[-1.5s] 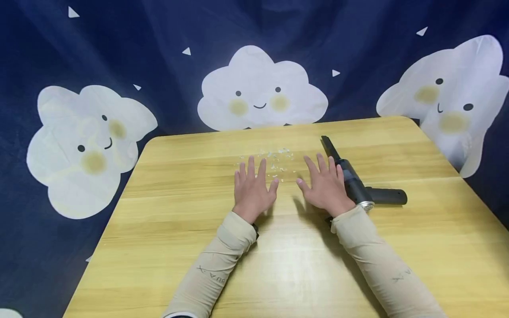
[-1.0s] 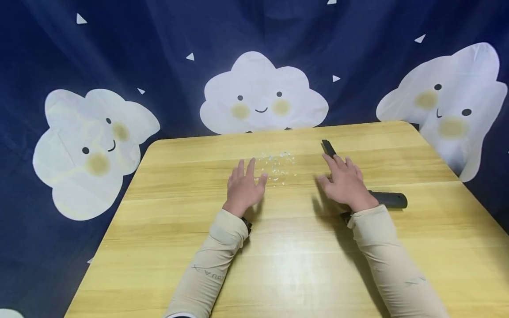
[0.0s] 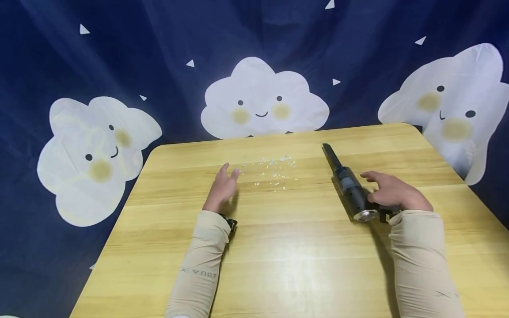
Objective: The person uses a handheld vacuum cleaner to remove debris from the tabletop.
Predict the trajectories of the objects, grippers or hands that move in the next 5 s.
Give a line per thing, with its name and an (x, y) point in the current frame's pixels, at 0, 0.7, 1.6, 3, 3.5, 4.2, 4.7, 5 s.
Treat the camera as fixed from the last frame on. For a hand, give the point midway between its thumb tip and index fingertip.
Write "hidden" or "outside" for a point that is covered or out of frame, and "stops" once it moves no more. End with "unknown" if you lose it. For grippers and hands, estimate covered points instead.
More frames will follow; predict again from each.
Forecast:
black handheld vacuum cleaner: (355, 195) (348, 194) (336, 193) (348, 144) (346, 143) (338, 148) (343, 144) (338, 145)
right hand: (365, 187) (368, 203) (350, 203) (349, 152) (349, 156) (345, 158) stops

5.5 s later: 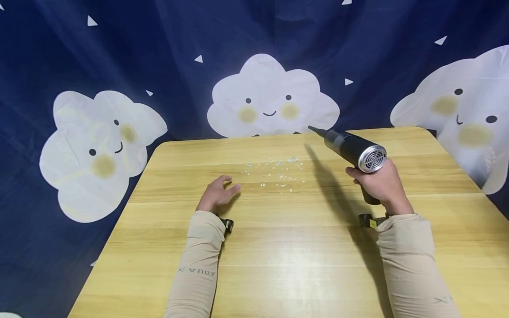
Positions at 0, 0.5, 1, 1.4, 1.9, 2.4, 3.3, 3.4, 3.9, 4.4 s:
black handheld vacuum cleaner: (355, 151) (346, 152) (335, 148) (327, 149) (317, 153) (310, 155) (305, 159) stops
right hand: (353, 166) (339, 165) (328, 160) (323, 163) (314, 166) (308, 168) (303, 169) stops

